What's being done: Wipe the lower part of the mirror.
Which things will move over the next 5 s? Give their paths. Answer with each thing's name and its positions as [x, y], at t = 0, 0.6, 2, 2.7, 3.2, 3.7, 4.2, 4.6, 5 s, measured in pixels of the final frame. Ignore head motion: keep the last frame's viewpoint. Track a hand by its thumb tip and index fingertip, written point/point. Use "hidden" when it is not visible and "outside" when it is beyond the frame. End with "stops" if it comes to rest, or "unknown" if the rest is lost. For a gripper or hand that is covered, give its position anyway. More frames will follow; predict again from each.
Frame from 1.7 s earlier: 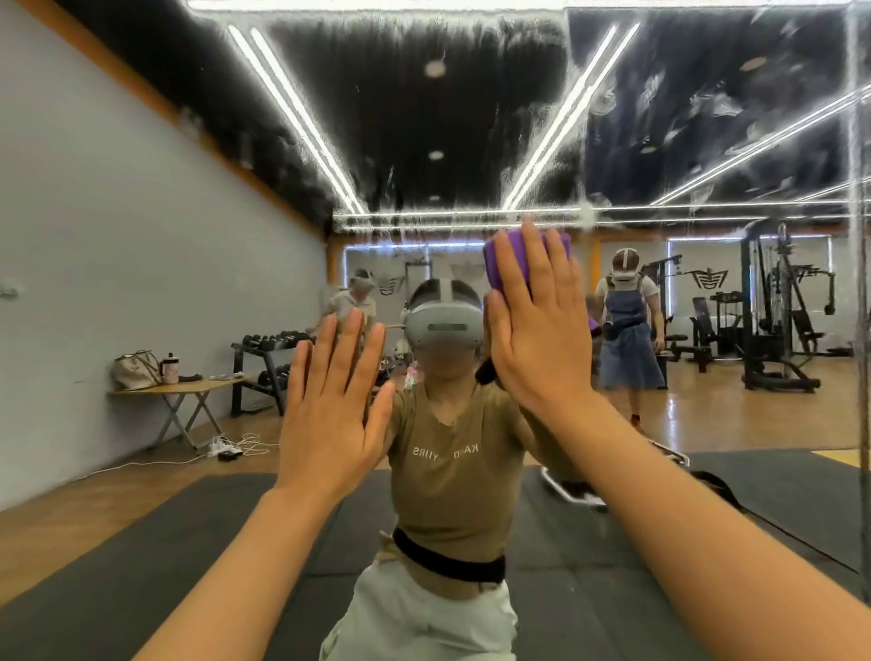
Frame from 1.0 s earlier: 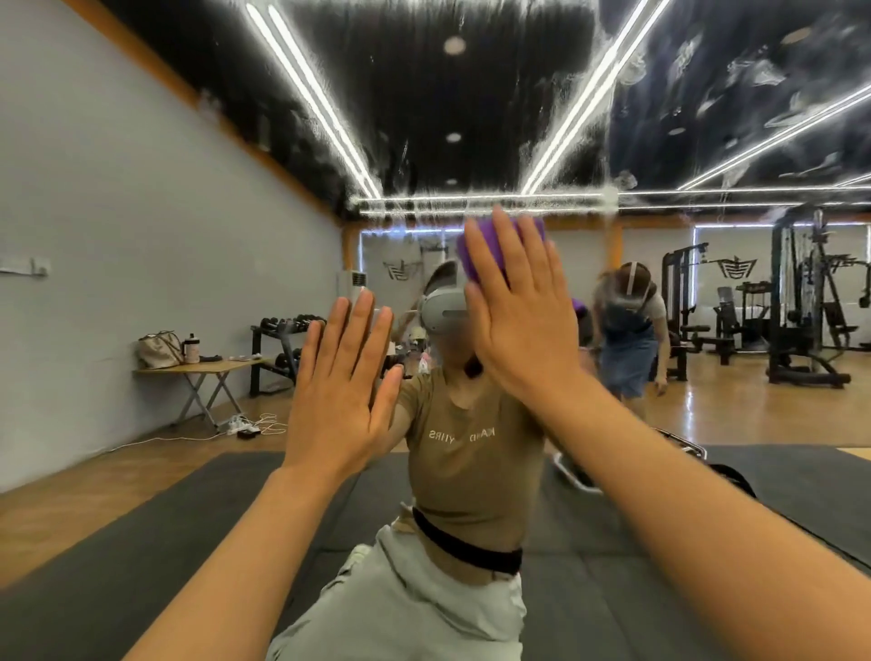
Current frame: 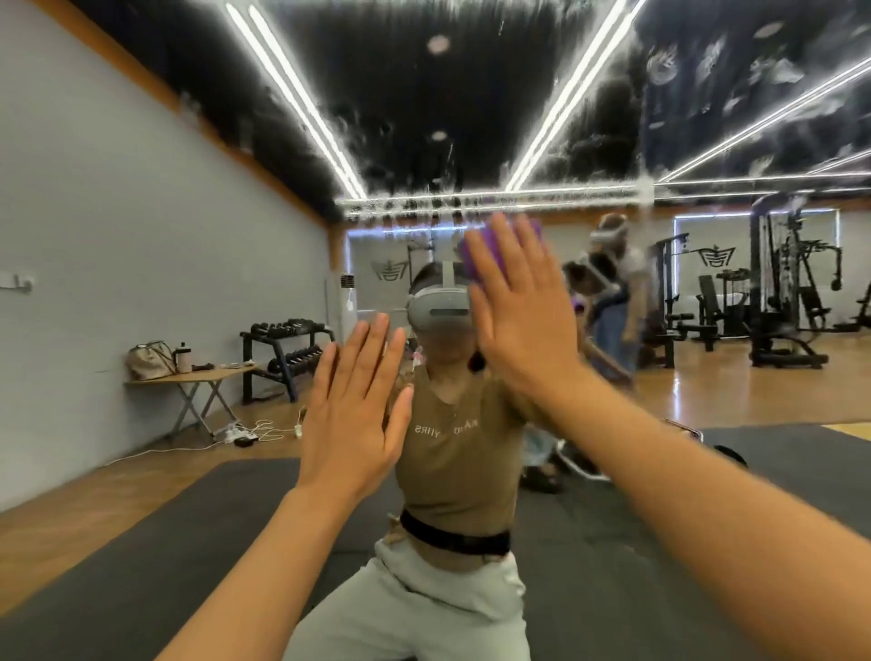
purple cleaning sponge: [501, 249] [494, 432] [452, 448] [422, 464] [417, 306] [395, 387] [372, 327] [336, 292] [350, 468]
left hand: [404, 385]/[391, 324] [372, 402]/[353, 337] [348, 416]/[327, 348] [318, 421]/[302, 356] [312, 423]/[297, 357] [304, 418]/[276, 352] [273, 414]/[269, 353] [246, 417]/[236, 356] [237, 420]/[233, 357]
right hand: [477, 280]/[482, 223] [473, 464]/[467, 411] [458, 483]/[414, 454] [434, 508]/[376, 485] [419, 329]/[376, 295] [403, 428]/[359, 388] [379, 364]/[340, 324] [329, 331]/[313, 276] [369, 496]/[309, 485]

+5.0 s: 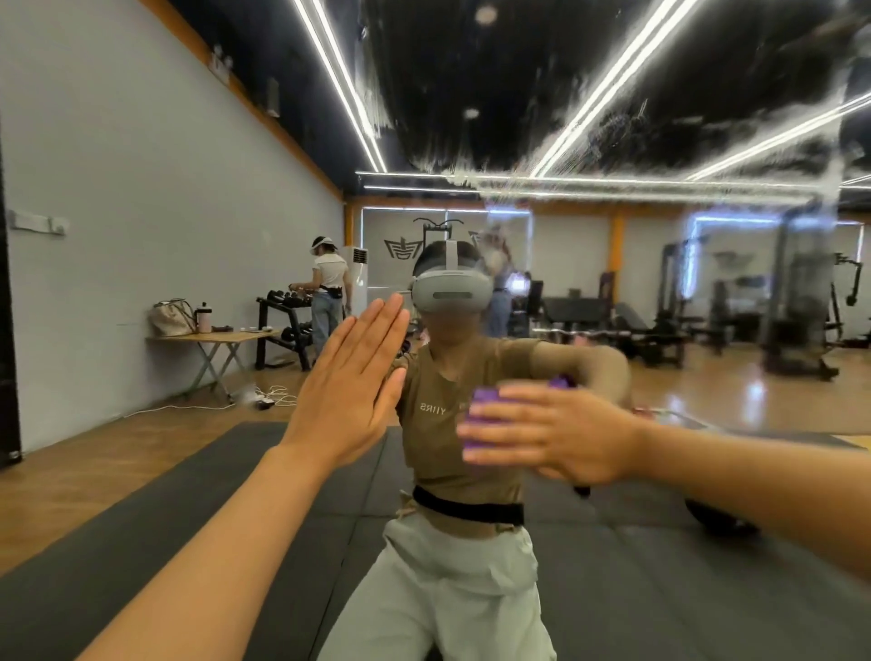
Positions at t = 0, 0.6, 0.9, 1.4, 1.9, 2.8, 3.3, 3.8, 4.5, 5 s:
purple cleaning sponge: [501, 421] [483, 353] [473, 451] [453, 166] [416, 392] [414, 427] [420, 256] [409, 455] [407, 494] [430, 288]
left hand: [401, 365]/[401, 303] [394, 363]/[375, 300] [386, 366]/[367, 299] [355, 362]/[333, 294] [329, 362]/[312, 297] [330, 362]/[313, 298] [328, 361]/[313, 299] [328, 372]/[313, 310] [313, 400]/[313, 344] [320, 415]/[311, 353]
right hand: [518, 449]/[464, 434] [473, 395]/[437, 354] [483, 477]/[434, 463] [431, 203]/[426, 146] [429, 415]/[378, 396] [424, 461]/[374, 439] [412, 293]/[391, 241] [422, 482]/[368, 462] [409, 539]/[364, 497] [424, 319]/[408, 269]

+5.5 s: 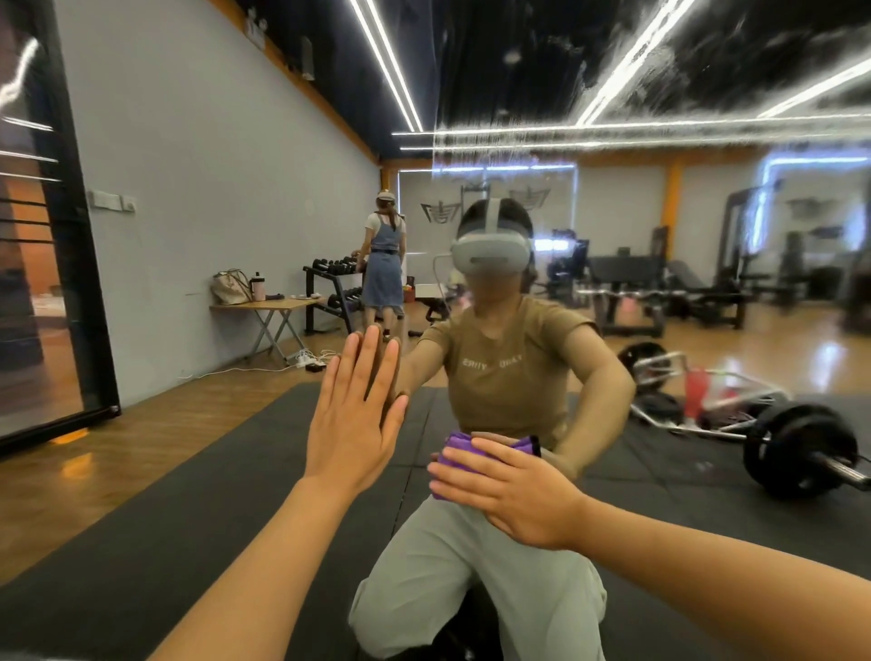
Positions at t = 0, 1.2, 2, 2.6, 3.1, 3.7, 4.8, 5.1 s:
purple cleaning sponge: [474, 466] [494, 432] [476, 533] [523, 365] [510, 512] [566, 393] [615, 517] [635, 467]
left hand: [400, 393]/[384, 335] [402, 403]/[384, 348] [404, 404]/[385, 349] [417, 409]/[385, 353] [416, 419]/[396, 367] [458, 433]/[435, 377] [525, 425]/[487, 370] [538, 422]/[498, 368]
right hand: [483, 499]/[436, 474] [496, 463]/[448, 431] [497, 560]/[445, 547] [518, 398]/[492, 353] [529, 538]/[476, 520] [565, 427]/[539, 383] [622, 555]/[580, 518] [644, 502]/[605, 467]

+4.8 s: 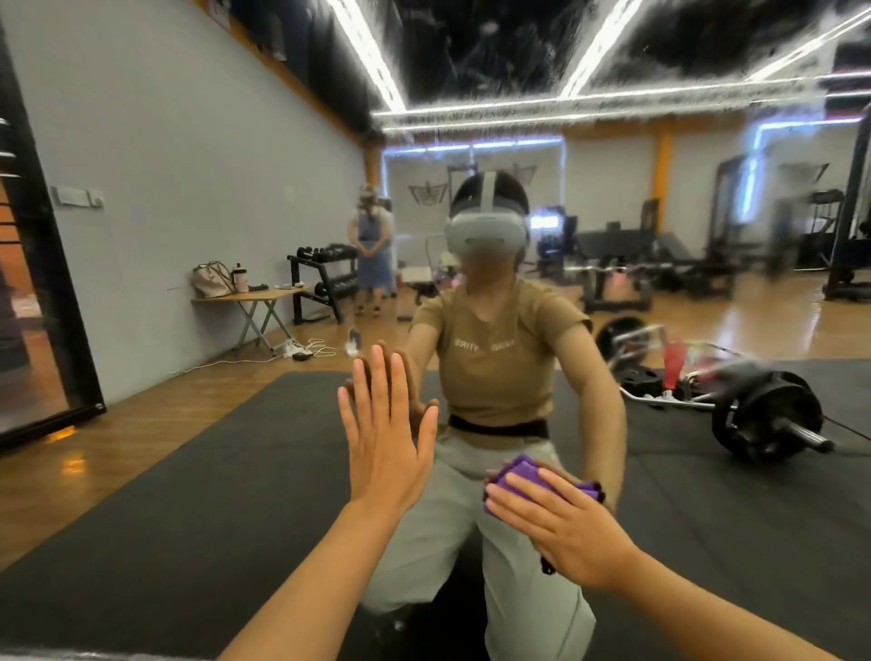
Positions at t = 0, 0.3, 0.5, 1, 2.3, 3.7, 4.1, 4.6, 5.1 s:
purple cleaning sponge: [524, 489] [539, 441] [587, 267] [603, 412] [683, 416] [752, 230] [724, 443] [751, 289] [719, 493]
left hand: [428, 406]/[388, 354] [440, 402]/[399, 350] [455, 394]/[408, 346] [490, 384]/[460, 331] [564, 382]/[531, 328] [558, 387]/[531, 331] [559, 388]/[532, 331] [557, 386]/[527, 334] [562, 385]/[530, 340]
right hand: [532, 524]/[486, 491] [550, 473]/[505, 442] [580, 299]/[562, 247] [590, 444]/[578, 399] [657, 439]/[665, 388] [715, 250]/[750, 188] [692, 463]/[711, 411] [715, 312]/[748, 256] [685, 513]/[704, 466]

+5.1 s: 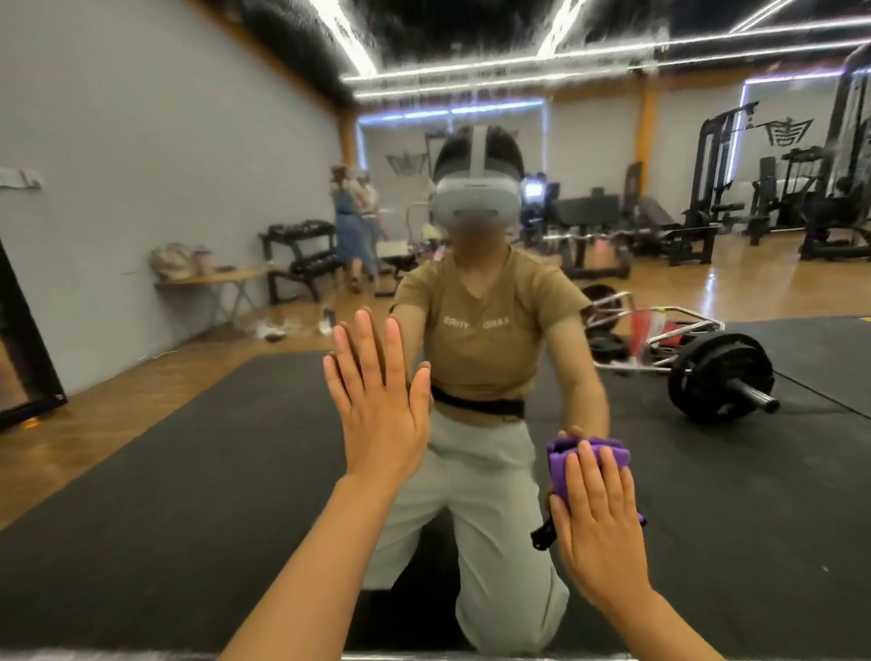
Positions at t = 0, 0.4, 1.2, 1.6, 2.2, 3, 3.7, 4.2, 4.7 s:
purple cleaning sponge: [588, 469] [617, 331] [602, 468] [615, 351] [579, 573] [534, 521] [553, 306] [498, 544] [500, 276]
left hand: [420, 364]/[381, 317] [421, 370]/[381, 321] [435, 429]/[399, 374] [437, 428]/[400, 376] [443, 476]/[420, 419] [434, 478]/[408, 423] [414, 489]/[391, 436] [400, 490]/[377, 439] [386, 495]/[362, 443]
right hand: [557, 490]/[575, 442] [576, 352]/[611, 296] [572, 490]/[589, 441] [587, 378]/[609, 325] [607, 613]/[558, 566] [542, 554]/[505, 520] [539, 338]/[542, 284] [514, 577]/[464, 559] [485, 303]/[489, 245]

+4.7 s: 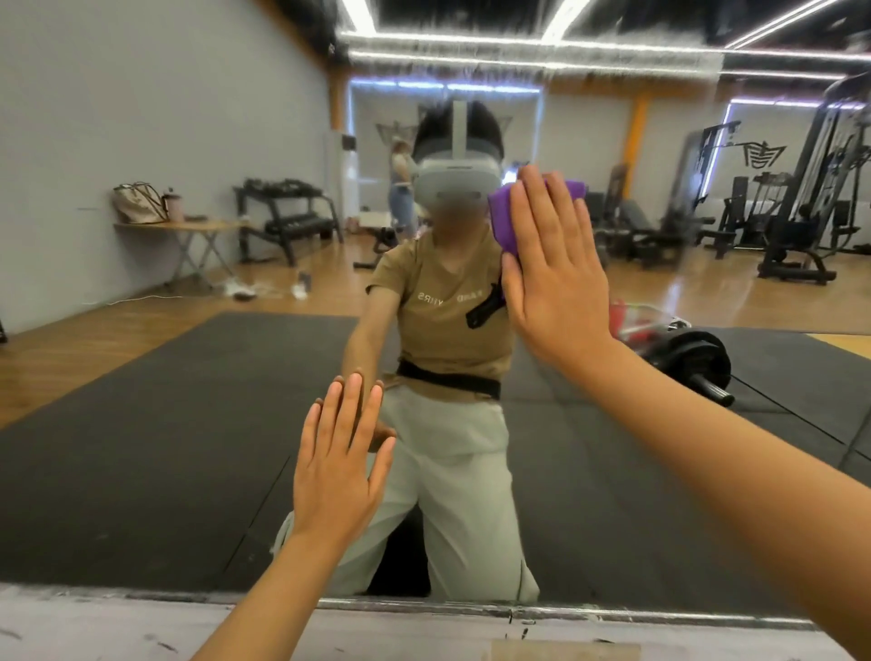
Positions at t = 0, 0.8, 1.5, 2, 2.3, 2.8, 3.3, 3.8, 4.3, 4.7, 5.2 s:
purple cleaning sponge: [536, 214] [470, 296] [391, 467] [402, 289] [347, 422] [328, 389] [300, 466] [294, 323] [248, 445] [252, 449] [205, 303]
left hand: [386, 436]/[367, 381] [351, 433]/[330, 376] [307, 429]/[274, 373] [294, 428]/[270, 374] [258, 439]/[227, 385] [225, 458]/[203, 403] [223, 456]/[195, 402] [199, 461]/[168, 407] [187, 458]/[155, 408] [180, 462]/[146, 408] [176, 462]/[150, 411]
right hand: [515, 242]/[530, 178] [463, 327]/[455, 272] [402, 500]/[359, 471] [394, 314]/[385, 263] [354, 454]/[318, 416] [335, 416]/[304, 377] [323, 496]/[265, 471] [293, 352]/[277, 301] [268, 476]/[212, 447] [272, 473]/[219, 445] [211, 339]/[179, 281]

